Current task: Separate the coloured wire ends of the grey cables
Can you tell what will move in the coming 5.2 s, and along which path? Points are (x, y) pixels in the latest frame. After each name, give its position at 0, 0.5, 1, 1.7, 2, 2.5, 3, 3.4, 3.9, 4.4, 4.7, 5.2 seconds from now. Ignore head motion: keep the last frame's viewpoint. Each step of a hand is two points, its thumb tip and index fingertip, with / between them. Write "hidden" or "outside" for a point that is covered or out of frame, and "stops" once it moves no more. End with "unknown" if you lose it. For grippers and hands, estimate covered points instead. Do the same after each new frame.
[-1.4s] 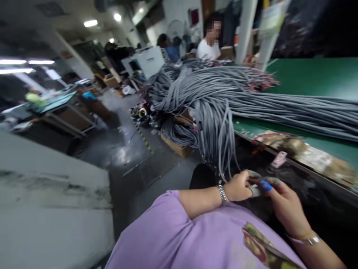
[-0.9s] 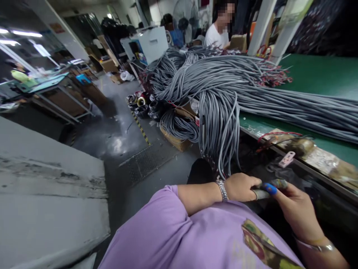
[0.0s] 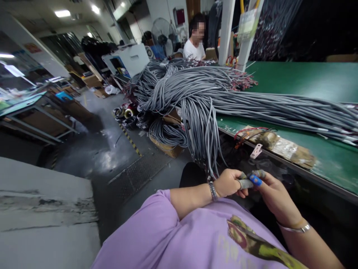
bunch of grey cables: (201, 131) (205, 129) (218, 126) (217, 124) (218, 123) (219, 122) (219, 118) (219, 118) (219, 118) (219, 118) (216, 118) (214, 121)
left hand: (260, 185)/(248, 187) (264, 175)/(252, 180) (255, 171)/(247, 176) (251, 170)/(244, 175) (248, 169)/(243, 175) (254, 169)/(247, 175) (252, 162)/(248, 168) (253, 164)/(250, 170) (257, 166)/(250, 172) (257, 161)/(251, 169) (254, 164)/(246, 170) (250, 173)/(243, 177)
right hand: (252, 180)/(251, 178) (255, 168)/(255, 170) (257, 169)/(257, 171) (253, 170)/(254, 174) (255, 170)/(253, 172) (270, 155)/(254, 162) (269, 146)/(251, 152) (264, 142)/(252, 149) (268, 144)/(250, 149) (272, 148)/(256, 156) (265, 149)/(249, 158) (253, 168)/(254, 168)

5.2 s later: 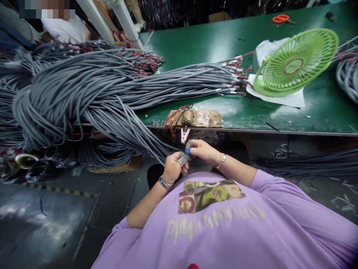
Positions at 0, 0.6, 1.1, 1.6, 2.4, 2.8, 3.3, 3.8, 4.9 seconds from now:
left hand: (189, 157)/(187, 163) (189, 156)/(187, 164) (186, 154)/(186, 162) (182, 150)/(184, 157) (186, 148)/(187, 155) (183, 149)/(184, 155) (182, 147)/(184, 153) (185, 151)/(184, 157) (194, 158)/(194, 163)
right hand: (188, 152)/(189, 151) (193, 139)/(191, 141) (185, 150)/(188, 151) (192, 129)/(188, 139) (189, 123)/(181, 136) (184, 132)/(184, 139) (186, 126)/(180, 134) (186, 135)/(185, 147) (186, 154)/(190, 153)

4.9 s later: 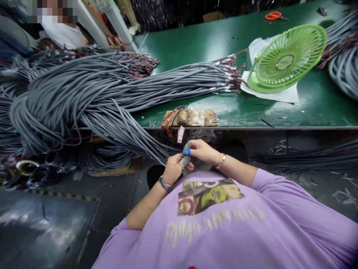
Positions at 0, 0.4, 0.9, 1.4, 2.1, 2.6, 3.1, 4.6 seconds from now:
left hand: (191, 157)/(191, 162) (184, 153)/(185, 159) (181, 151)/(182, 157) (180, 150)/(182, 155) (181, 151)/(182, 156) (179, 148)/(181, 155) (182, 146)/(184, 152) (180, 151)/(182, 156)
right hand: (182, 154)/(187, 153) (181, 150)/(185, 150) (181, 150)/(185, 150) (181, 149)/(186, 150) (183, 149)/(186, 150) (181, 126)/(178, 137) (182, 124)/(178, 136) (182, 134)/(181, 146)

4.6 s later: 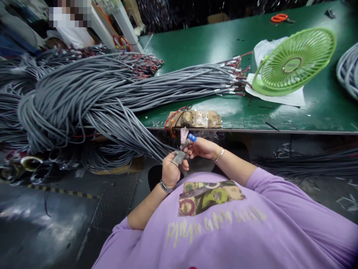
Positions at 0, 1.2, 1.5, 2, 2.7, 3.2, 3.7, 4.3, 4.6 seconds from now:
right hand: (185, 135)/(184, 147) (189, 142)/(192, 145) (186, 128)/(184, 140) (185, 129)/(184, 137) (188, 125)/(181, 136) (185, 130)/(183, 138) (186, 126)/(181, 137) stops

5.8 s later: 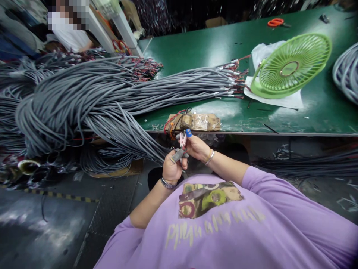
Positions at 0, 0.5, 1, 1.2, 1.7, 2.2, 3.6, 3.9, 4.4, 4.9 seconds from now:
left hand: (182, 150)/(183, 156) (184, 155)/(185, 160) (193, 161)/(192, 166) (186, 155)/(187, 159) (190, 161)/(191, 167) (180, 158)/(184, 164) (178, 156)/(180, 160) (177, 155)/(180, 159) (182, 152)/(186, 156) (184, 152)/(186, 158)
right hand: (185, 127)/(179, 138) (185, 141)/(186, 152) (185, 157)/(189, 157) (189, 151)/(190, 151) (183, 158)/(187, 157) (181, 154)/(185, 154) (181, 157)/(187, 155) (191, 132)/(189, 143) (188, 130)/(183, 142) (188, 125)/(179, 139)

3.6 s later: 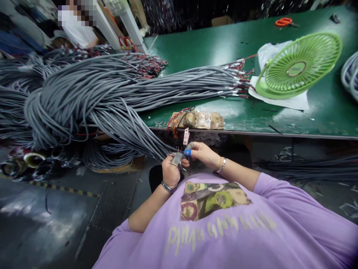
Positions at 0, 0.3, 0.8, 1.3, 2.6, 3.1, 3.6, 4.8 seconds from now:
left hand: (180, 153)/(182, 157) (180, 152)/(183, 156) (185, 149)/(188, 154) (187, 149)/(189, 155) (185, 148)/(188, 152) (185, 150)/(188, 154) (182, 149)/(185, 156) (181, 151)/(184, 156)
right hand: (184, 154)/(189, 153) (194, 130)/(192, 141) (191, 127)/(186, 140) (191, 123)/(182, 136) (188, 132)/(183, 135) (191, 129)/(185, 135) (185, 132)/(184, 139) (191, 126)/(182, 137)

